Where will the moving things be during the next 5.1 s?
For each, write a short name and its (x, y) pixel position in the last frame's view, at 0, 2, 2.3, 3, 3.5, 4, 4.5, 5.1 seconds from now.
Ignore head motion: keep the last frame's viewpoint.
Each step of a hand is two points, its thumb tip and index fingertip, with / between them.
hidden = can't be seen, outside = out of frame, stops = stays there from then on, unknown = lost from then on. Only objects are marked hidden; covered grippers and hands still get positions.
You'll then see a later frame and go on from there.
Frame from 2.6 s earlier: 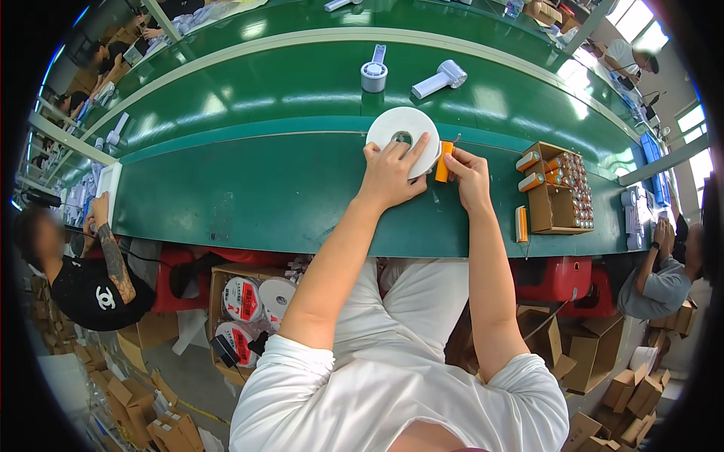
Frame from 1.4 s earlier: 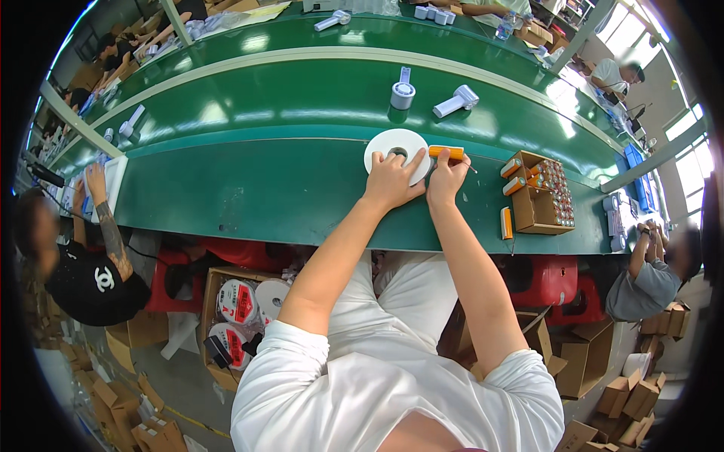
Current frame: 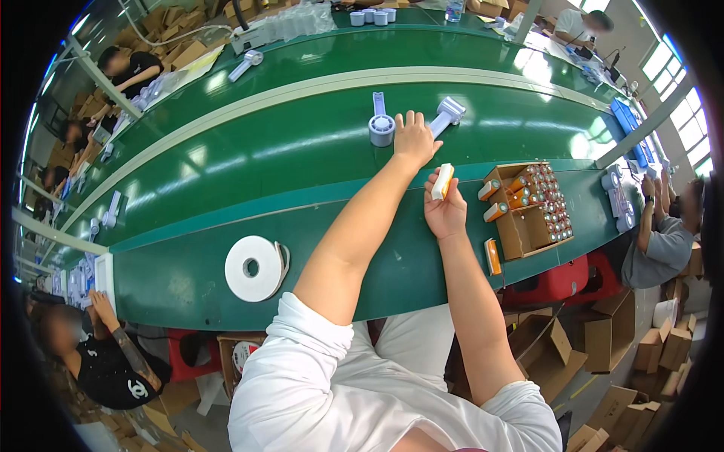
lavender handheld fan housing: (446, 115) (419, 240) (420, 243) (421, 242) (426, 240) (417, 237) (415, 115) (436, 119)
lavender handheld fan housing: (381, 123) (381, 123) (381, 123) (381, 123) (381, 123) (381, 123) (381, 123) (481, 115)
orange battery with wire: (443, 182) (459, 251) (443, 253) (435, 248) (439, 248) (429, 247) (424, 127) (445, 131)
left hand: (435, 143)/(422, 130) (411, 218)/(410, 200) (413, 222)/(414, 204) (415, 224)/(414, 205) (416, 223)/(417, 204) (407, 220)/(398, 198) (376, 306)/(375, 287) (374, 308)/(373, 291)
right hand: (458, 177)/(438, 168) (448, 265)/(450, 241) (438, 261)/(439, 239) (431, 260)/(420, 244) (436, 256)/(435, 246) (415, 257)/(425, 242) (410, 134)/(422, 130) (484, 120)/(504, 117)

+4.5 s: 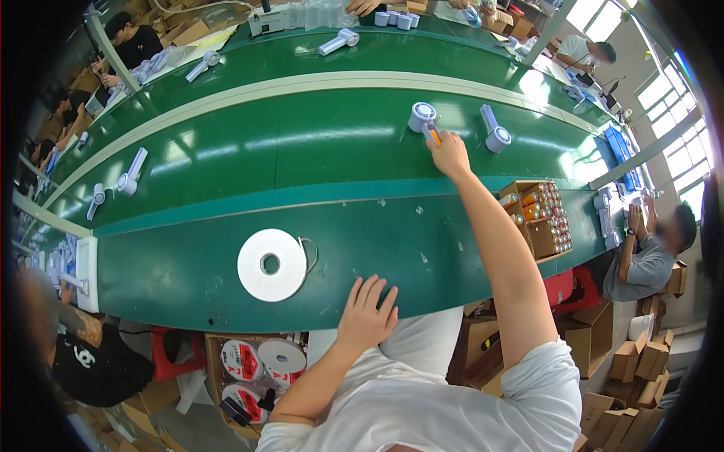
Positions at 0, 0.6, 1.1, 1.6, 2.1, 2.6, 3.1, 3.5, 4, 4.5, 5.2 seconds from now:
lavender handheld fan housing: (427, 123) (522, 174) stops
lavender handheld fan housing: (496, 131) (492, 132) (444, 264) (450, 271) (457, 277) (450, 268) (436, 253) stops
orange battery with wire: (436, 137) (530, 188) stops
orange battery with wire: (508, 200) (508, 200) (508, 200) (508, 200) (508, 200) (508, 200) (496, 198) stops
left hand: (392, 309)/(393, 291) (390, 311)/(390, 294) (387, 280)/(392, 267) (428, 270)/(436, 265) (437, 279)/(438, 270) (438, 245)/(434, 225) (425, 230)/(415, 211) stops
right hand: (425, 142)/(436, 140) (491, 136)/(509, 134) (460, 242)/(435, 235) (442, 321)/(443, 298) (460, 305)/(457, 300) (461, 304)/(461, 299) (505, 196)/(503, 183) (505, 199)/(502, 187) (498, 195)/(494, 183) stops

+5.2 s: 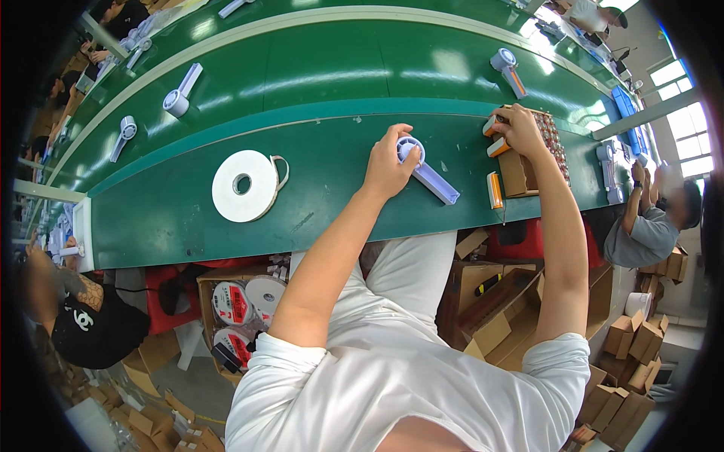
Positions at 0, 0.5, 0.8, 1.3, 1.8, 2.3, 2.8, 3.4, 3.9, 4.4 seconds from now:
lavender handheld fan housing: (424, 171) (428, 173) (421, 172) (418, 173) (419, 168) (419, 163) (427, 158) (353, 41) (369, 42) (369, 42)
lavender handheld fan housing: (181, 93) (181, 93) (181, 93) (181, 93) (181, 93) (181, 93) (181, 93) (181, 93) (194, 49) (130, 182)
orange battery with wire: (492, 125) (499, 139) (469, 170) (445, 186) (432, 180) (433, 182) (442, 173) (365, 33) (383, 31) (383, 31)
right hand: (496, 123)/(495, 112) (504, 134)/(504, 116) (475, 164)/(480, 146) (442, 185)/(448, 169) (438, 187)/(439, 172) (445, 194)/(452, 189) (474, 185)/(469, 196) (454, 190)/(458, 206) stops

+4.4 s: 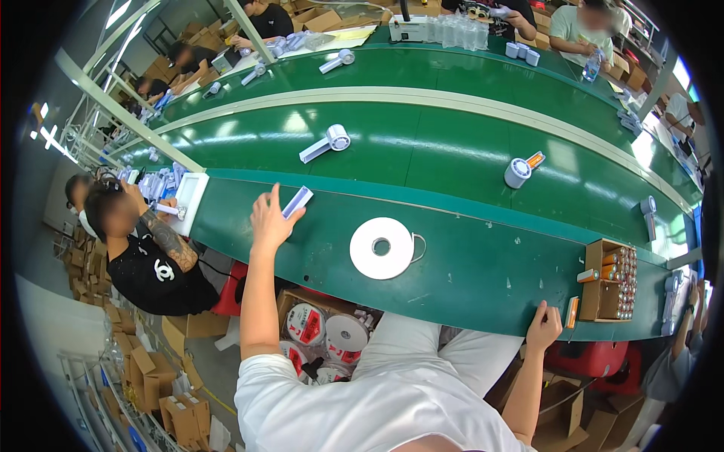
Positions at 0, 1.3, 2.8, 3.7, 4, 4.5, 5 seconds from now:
white foam tape roll: (381, 247) (381, 247) (472, 284) (442, 231) (443, 231) (533, 326) (519, 313)
orange battery with wire: hidden hidden hidden (607, 251) (621, 254) (547, 317) (533, 325)
left hand: (302, 209)/(279, 186) (486, 278)/(475, 261) (472, 292)/(457, 252) (457, 253)/(436, 213) (455, 251)/(437, 214) (515, 302)/(537, 297) (512, 328)/(519, 288)
right hand: (545, 302)/(543, 317) (543, 302)/(540, 316) (476, 351)/(480, 358) (608, 249)/(613, 254) (635, 251)/(636, 246) (569, 304)/(570, 293) (562, 321)/(559, 319)

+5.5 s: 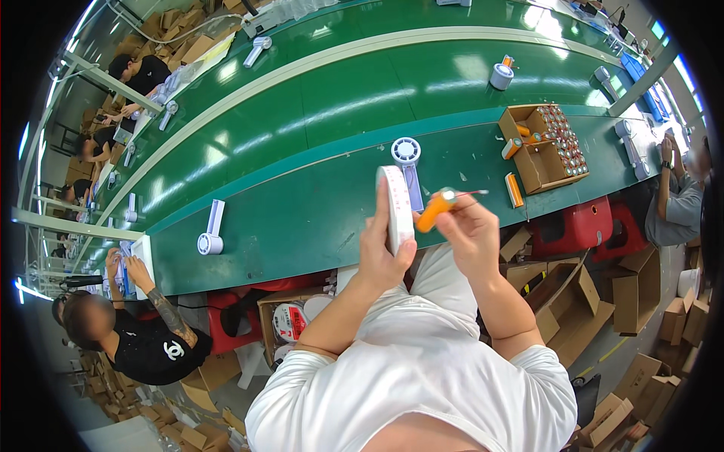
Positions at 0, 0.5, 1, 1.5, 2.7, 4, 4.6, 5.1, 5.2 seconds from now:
white foam tape roll: (396, 210) (376, 197) (390, 215) (403, 240) (309, 219) stops
lavender handheld fan housing: (409, 168) (409, 168) (409, 168) (409, 168) (421, 180) (406, 183) (410, 184) (392, 140) (410, 133)
orange battery with wire: (436, 210) (430, 228) (476, 190) (518, 168) (465, 211) (410, 196) (417, 200) (404, 134) (420, 126)
left hand: (415, 240)/(380, 180) (417, 235)/(383, 178) (422, 253)/(398, 195) (427, 272)/(415, 216) (421, 183)/(418, 174) (407, 155)/(410, 151) (412, 157)/(415, 153) (404, 150)/(370, 128) (415, 154)/(391, 124)
right hand: (434, 218)/(434, 201) (427, 235)/(433, 211) (469, 191)/(476, 171) (520, 171)/(519, 163) (464, 209)/(460, 194) (424, 201)/(418, 181) (431, 204)/(433, 188) (467, 172)/(468, 176) (457, 175)/(461, 179)

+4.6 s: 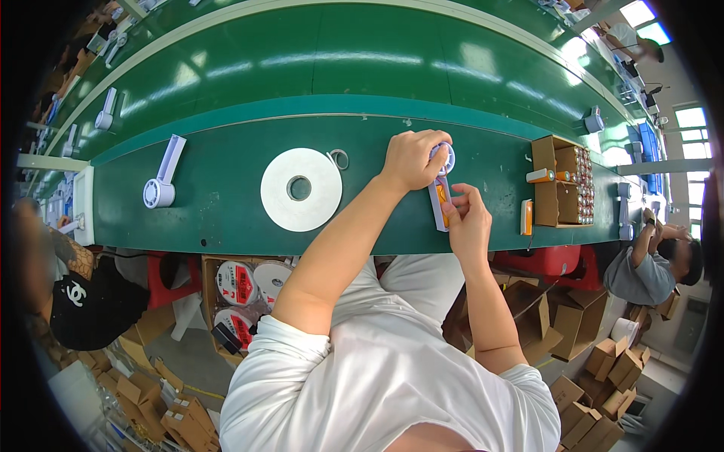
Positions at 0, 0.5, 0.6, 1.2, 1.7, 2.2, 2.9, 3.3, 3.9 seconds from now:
lavender handheld fan housing: (163, 177) (163, 177) (163, 177) (163, 177) (284, 117) (460, 191) (465, 191) (465, 191) (459, 188)
lavender handheld fan housing: (440, 182) (468, 139) (482, 136) (571, 117) stops
orange battery with wire: (442, 202) (506, 148) (510, 139) (577, 104) stops
orange battery with wire: (540, 176) (540, 176) (540, 176) (540, 176) (540, 176) (540, 176) (537, 180) (537, 222) (507, 225)
left hand: (444, 148)/(446, 144) (432, 135)/(405, 96) (437, 141)/(425, 100) (243, 107)/(215, 87) (278, 138)/(255, 114) (440, 195)/(460, 173) (463, 220)/(469, 202) (515, 243)/(522, 185) (467, 222)/(473, 198)
right hand: (443, 205)/(452, 188) (488, 182)/(486, 185) (477, 181)/(478, 185) (475, 184)/(475, 189) (467, 183)/(469, 184) (541, 180)/(557, 161) (543, 183)/(551, 176) (546, 225)/(554, 207) (508, 228)/(509, 215)

